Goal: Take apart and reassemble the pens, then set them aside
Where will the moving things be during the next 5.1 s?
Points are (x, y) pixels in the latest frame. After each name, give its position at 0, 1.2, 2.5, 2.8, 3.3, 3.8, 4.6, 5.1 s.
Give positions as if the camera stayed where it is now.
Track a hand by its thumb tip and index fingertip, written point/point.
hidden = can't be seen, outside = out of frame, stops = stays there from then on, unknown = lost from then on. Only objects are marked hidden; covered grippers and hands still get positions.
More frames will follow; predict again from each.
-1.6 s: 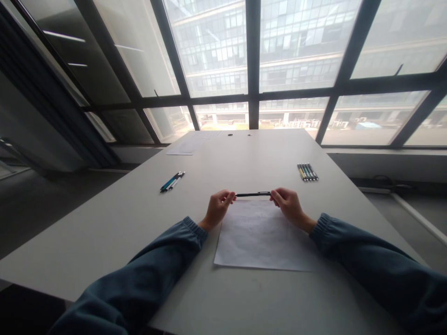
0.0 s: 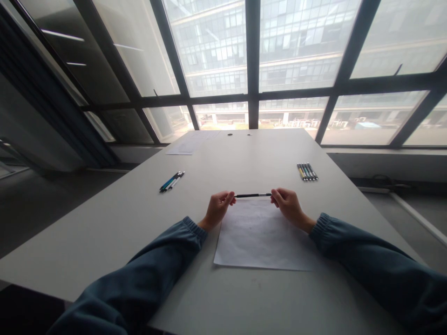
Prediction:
left hand: (235, 192)/(235, 204) (234, 192)/(232, 207) (238, 197)/(237, 197) (239, 198)/(237, 199) (238, 200)/(236, 204) (237, 200)/(232, 209) (237, 196)/(230, 210) (234, 196)/(240, 199)
right hand: (272, 189)/(272, 202) (271, 189)/(273, 204) (265, 196)/(264, 195) (265, 195)/(264, 201) (266, 194)/(268, 205) (264, 196)/(267, 206) (262, 200)/(260, 199) (263, 198)/(261, 198)

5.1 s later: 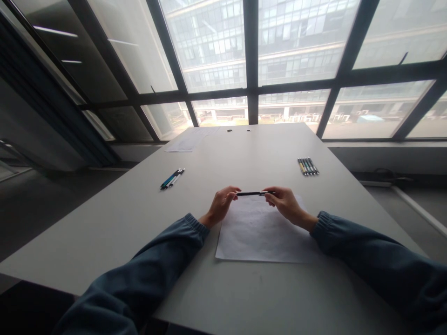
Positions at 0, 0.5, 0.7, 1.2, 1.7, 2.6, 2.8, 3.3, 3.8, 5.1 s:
left hand: (235, 192)/(240, 195) (238, 191)/(238, 192) (237, 191)/(238, 192) (236, 190)/(235, 200) (239, 193)/(239, 190) (237, 192)/(235, 200) (236, 191)/(233, 202) (234, 191)/(232, 205) (240, 193)/(238, 185) (237, 194)/(240, 188)

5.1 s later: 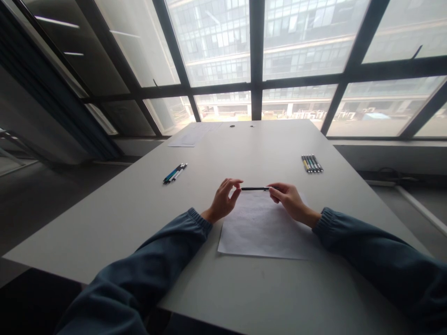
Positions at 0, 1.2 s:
left hand: (240, 189)/(243, 184) (238, 190)/(237, 190)

